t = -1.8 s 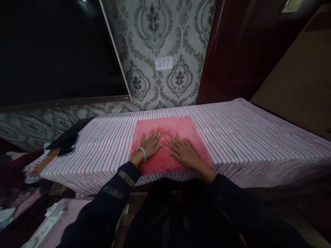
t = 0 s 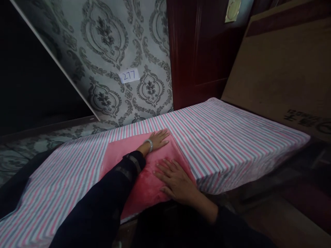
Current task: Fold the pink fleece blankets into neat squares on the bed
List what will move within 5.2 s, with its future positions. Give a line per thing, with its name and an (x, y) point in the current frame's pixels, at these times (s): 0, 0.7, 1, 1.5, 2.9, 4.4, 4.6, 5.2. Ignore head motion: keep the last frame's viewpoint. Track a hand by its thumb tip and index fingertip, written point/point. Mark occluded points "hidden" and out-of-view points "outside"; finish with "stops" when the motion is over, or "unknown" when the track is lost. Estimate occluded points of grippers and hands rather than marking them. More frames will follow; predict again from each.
pink fleece blanket: (145, 169) (145, 169) (145, 169) (145, 169) (145, 169) (151, 164) (150, 165) (149, 166)
left hand: (168, 141)/(170, 133) (164, 135)/(164, 130) (149, 159)/(155, 151) (137, 145)/(139, 139) (133, 208)/(129, 190) (113, 174)/(112, 170) (109, 174)/(109, 173) (116, 153)/(113, 153)
right hand: (158, 190)/(153, 173) (161, 188)/(154, 173) (136, 202)/(129, 188) (139, 203)/(131, 187) (113, 156)/(112, 150) (145, 162)/(142, 155) (145, 161)/(142, 155) (160, 137)/(159, 130)

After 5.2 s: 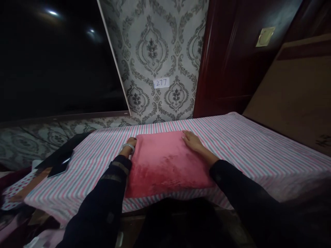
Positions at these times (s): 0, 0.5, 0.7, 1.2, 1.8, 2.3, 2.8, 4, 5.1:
left hand: (141, 142)/(139, 142) (139, 142)/(138, 142) (143, 149)/(140, 148) (138, 179)/(139, 172) (138, 192)/(141, 188) (136, 179)/(135, 180) (140, 167)/(138, 165) (157, 173)/(159, 165) (141, 163)/(140, 165)
right hand: (182, 137)/(181, 131) (178, 143)/(178, 136) stops

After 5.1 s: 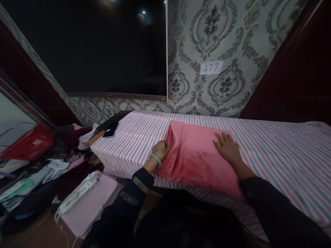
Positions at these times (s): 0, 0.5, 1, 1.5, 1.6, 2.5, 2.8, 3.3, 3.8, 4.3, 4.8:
left hand: (170, 147)/(168, 148) (166, 141)/(165, 145) (172, 124)/(170, 125) (174, 130)/(170, 131) (175, 135)/(171, 135) unknown
right hand: (215, 140)/(216, 134) (215, 140)/(215, 134) (215, 140)/(215, 134) (215, 139)/(215, 133) (215, 139)/(215, 133) (215, 140)/(216, 133) (215, 139)/(216, 133) (215, 139)/(216, 133) (215, 139)/(215, 132) (216, 138)/(217, 132) (229, 139)/(229, 140)

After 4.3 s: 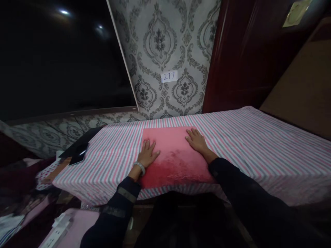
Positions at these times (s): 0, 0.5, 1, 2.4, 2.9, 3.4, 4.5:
pink fleece blanket: (174, 155) (172, 155) (173, 154) (177, 148) (178, 152) (172, 148) (179, 154)
left hand: (157, 151)/(153, 142) (148, 139)/(140, 140) (150, 138)/(149, 139) (162, 157)/(156, 146) (154, 157)/(146, 148) (146, 151)/(143, 147) (164, 172)/(157, 160)
right hand: (186, 136)/(187, 130) (196, 134)/(197, 135) (198, 135)/(197, 134) (192, 155)/(190, 145) unknown

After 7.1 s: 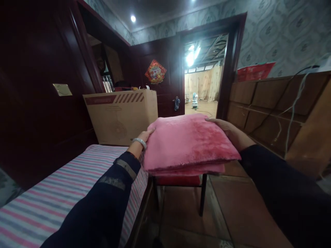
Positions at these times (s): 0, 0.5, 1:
left hand: (157, 127)/(153, 131) (160, 124)/(156, 122) (163, 119)/(158, 112)
right hand: (203, 122)/(204, 124) (207, 119)/(208, 113) (202, 112)/(204, 106)

